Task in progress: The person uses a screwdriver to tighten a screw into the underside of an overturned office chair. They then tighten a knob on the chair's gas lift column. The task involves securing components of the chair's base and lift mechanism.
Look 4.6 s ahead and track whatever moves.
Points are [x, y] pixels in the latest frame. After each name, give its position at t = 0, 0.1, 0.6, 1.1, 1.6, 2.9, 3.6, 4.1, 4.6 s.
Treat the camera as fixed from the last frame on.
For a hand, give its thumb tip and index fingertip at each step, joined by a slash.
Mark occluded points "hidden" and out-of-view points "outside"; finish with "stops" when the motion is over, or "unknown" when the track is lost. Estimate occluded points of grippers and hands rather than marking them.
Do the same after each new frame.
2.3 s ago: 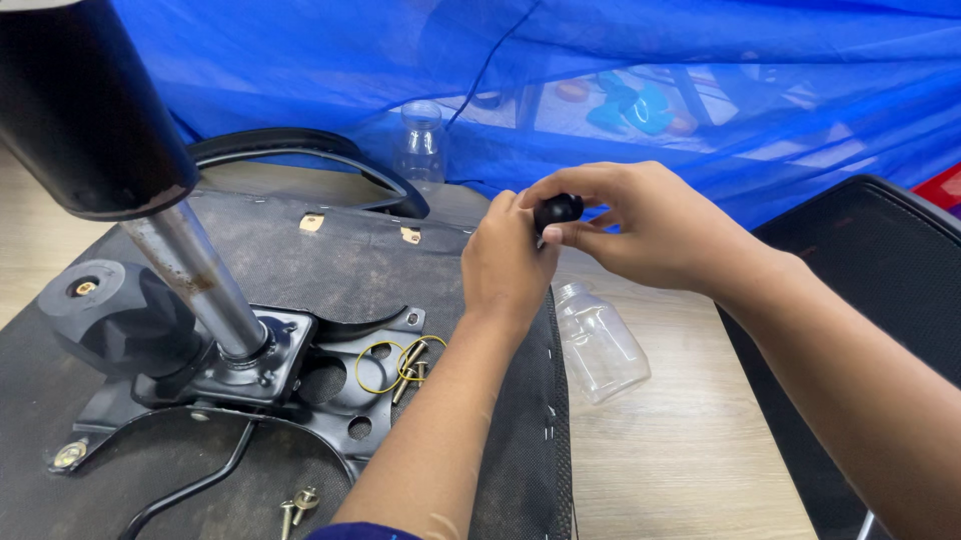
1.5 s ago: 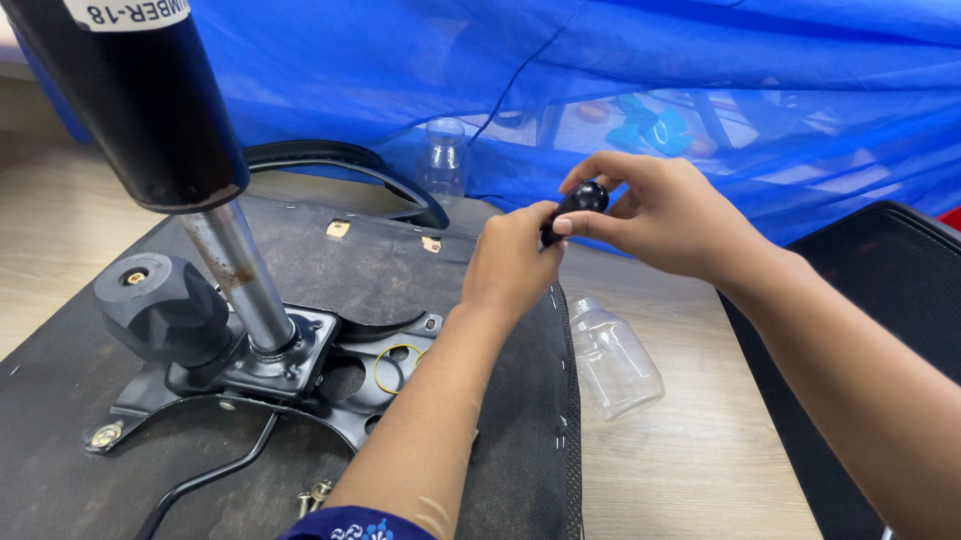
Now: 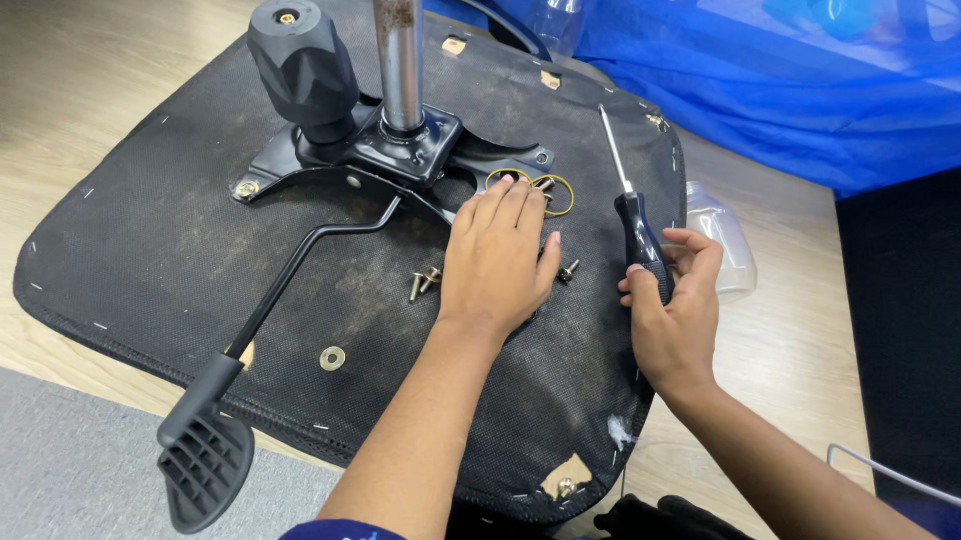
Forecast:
black-handled screwdriver: [632, 214] [630, 218] [621, 221] [623, 218] [624, 212] [629, 156] [632, 67] [625, 10] [602, 7]
left hand: [556, 235]/[537, 190] [555, 242]/[536, 197] [551, 258]/[530, 217] [514, 218]/[515, 192] [552, 218]/[537, 201] [521, 104]/[531, 92] [516, 96]/[518, 87] [520, 108]/[521, 96] [527, 105]/[525, 101]
right hand: [638, 268]/[670, 237] [636, 269]/[665, 238] [634, 271]/[658, 240] [631, 266]/[656, 236] [633, 262]/[660, 229] [636, 179]/[645, 154] [647, 47]/[682, 33] outside outside

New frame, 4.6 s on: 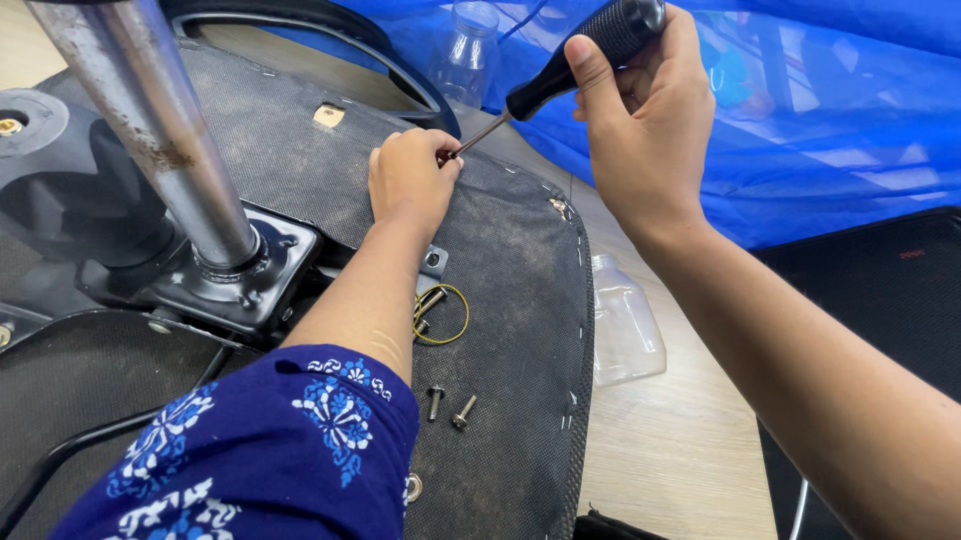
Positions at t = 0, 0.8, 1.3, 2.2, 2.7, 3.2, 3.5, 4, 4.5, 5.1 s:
black-handled screwdriver: [553, 79] [547, 75] [549, 67] [529, 38] [526, 53] [521, 51] [511, 66] [527, 83] [521, 57] [517, 56]
left hand: [459, 160]/[459, 153] [458, 161]/[458, 146] [458, 161]/[456, 147] [473, 140]/[466, 135] [471, 171]/[470, 151] [471, 181]/[465, 152] [463, 176]/[461, 153] [462, 166]/[462, 163] [456, 169]/[463, 159] [473, 169]/[468, 158]
right hand: [572, 40]/[611, 35] [561, 37]/[607, 37] [571, 34]/[613, 25] outside outside outside [540, 4]/outside [528, 35]/outside outside outside

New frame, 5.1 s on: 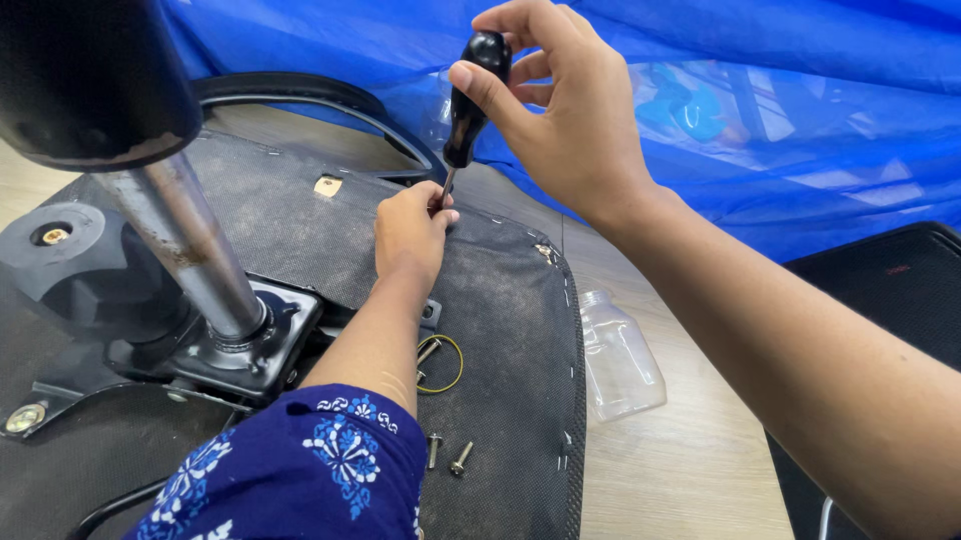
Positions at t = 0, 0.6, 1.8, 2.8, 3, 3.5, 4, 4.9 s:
left hand: [451, 217]/[445, 208] [436, 212]/[438, 197] stops
right hand: [467, 72]/[482, 24] [478, 51]/[459, 8] [467, 71]/[465, 17] [493, 79]/[472, 38] [483, 84]/[475, 53] [483, 94]/[457, 47] [495, 67]/[468, 23] [509, 56]/[490, 28]

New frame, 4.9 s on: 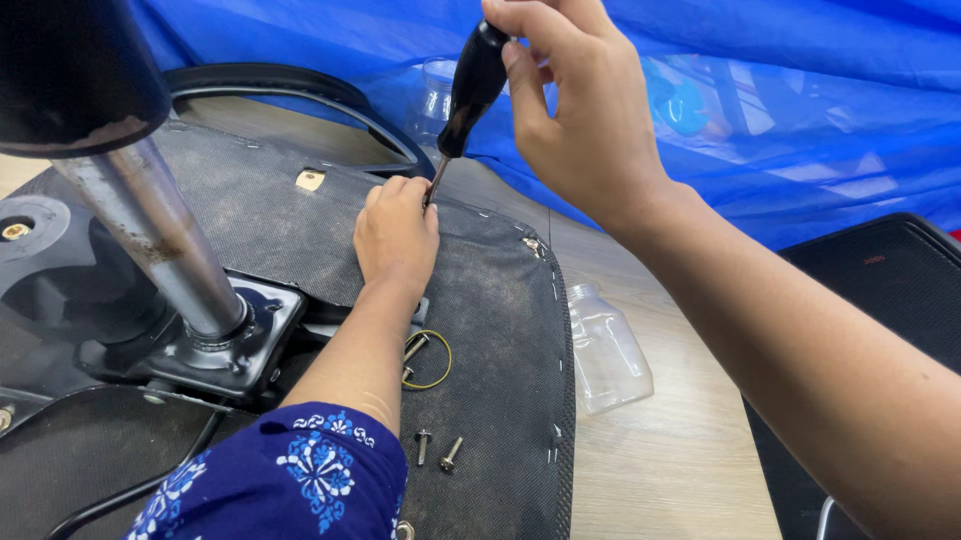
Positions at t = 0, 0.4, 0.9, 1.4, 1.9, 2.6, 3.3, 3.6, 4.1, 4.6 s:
black-handled screwdriver: [464, 114] [460, 122] [462, 116] [462, 137] [450, 130] [449, 132] [450, 125] [451, 119] [460, 106] [467, 115]
left hand: [432, 206]/[428, 190] [437, 206]/[431, 198] [429, 204]/[424, 193] [431, 204]/[428, 197] [427, 201]/[424, 195] [432, 206]/[430, 199] [481, 147]/[439, 104] [470, 143]/[449, 116] [494, 137]/[446, 94] [491, 145]/[465, 110]
right hand: [512, 46]/[494, 15] [461, 65]/[515, 43] [495, 61]/[476, 13] [439, 81]/[511, 65] [469, 91]/[451, 24] [476, 99]/[439, 44] [433, 74]/[483, 43] [470, 79]/[438, 26] [451, 53]/[465, 24] [493, 79]/[469, 27]

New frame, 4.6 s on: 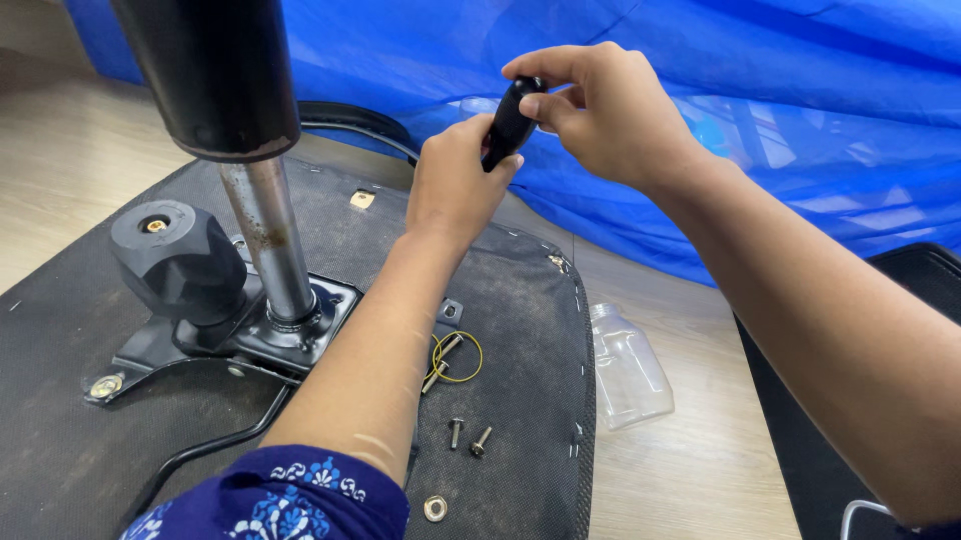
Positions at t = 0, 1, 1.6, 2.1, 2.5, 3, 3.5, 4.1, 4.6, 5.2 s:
black-handled screwdriver: [505, 137] [520, 153] [507, 156] [510, 150] [518, 150] [515, 149] [505, 149] [508, 151] [502, 155] [501, 158]
left hand: [523, 161]/[502, 132] [527, 177]/[511, 142] [529, 184]/[497, 148] [539, 175]/[512, 131] [545, 171]/[518, 122] [544, 167]/[509, 126] [538, 168]/[492, 122] [536, 167]/[499, 124] [536, 171]/[503, 138] [528, 181]/[498, 142]
right hand: [527, 108]/[508, 70] [557, 137]/[548, 94] [530, 160]/[512, 111] [520, 162]/[514, 101] [532, 145]/[526, 106] [547, 141]/[530, 100] [531, 139]/[507, 100] [533, 139]/[505, 109] [508, 147]/[517, 109] [503, 154]/[519, 117]

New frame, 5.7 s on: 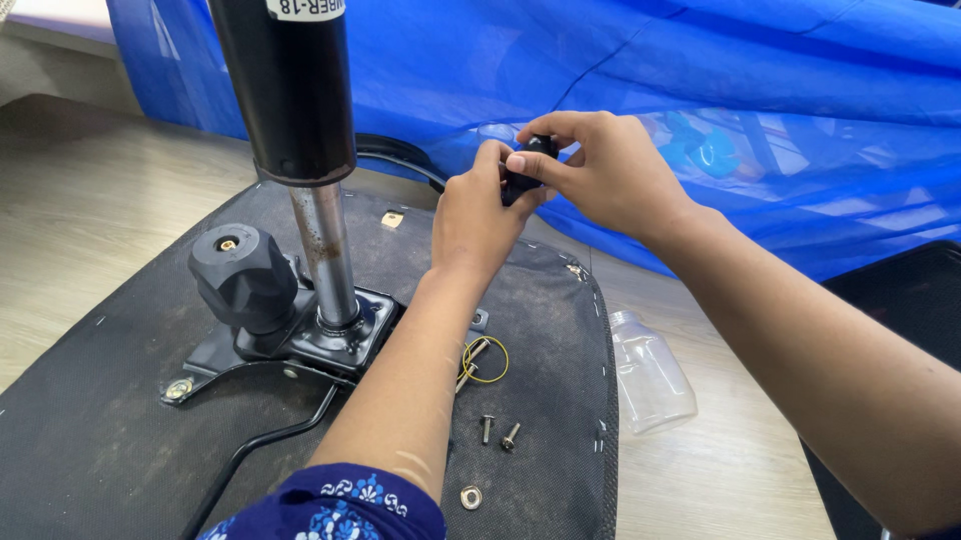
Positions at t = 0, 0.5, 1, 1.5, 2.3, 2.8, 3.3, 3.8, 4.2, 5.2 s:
black-handled screwdriver: [521, 177] [516, 174] [517, 168] [520, 174] [520, 161] [525, 162] [524, 163] [526, 158] [520, 158] [525, 173]
left hand: [549, 191]/[512, 168] [544, 183]/[511, 149] [538, 177]/[514, 140] [546, 181]/[510, 150] [538, 169]/[517, 125] [545, 162]/[521, 115] [543, 161]/[519, 124] [546, 166]/[519, 121] [543, 164]/[518, 126] [555, 182]/[524, 135]
right hand: [518, 164]/[526, 143] [527, 158]/[538, 131] [536, 156]/[510, 124] [521, 160]/[536, 129] [524, 149]/[515, 117] [525, 150]/[546, 131] [525, 155]/[545, 133] [533, 141]/[531, 116] [538, 155]/[517, 114] [531, 156]/[552, 144]

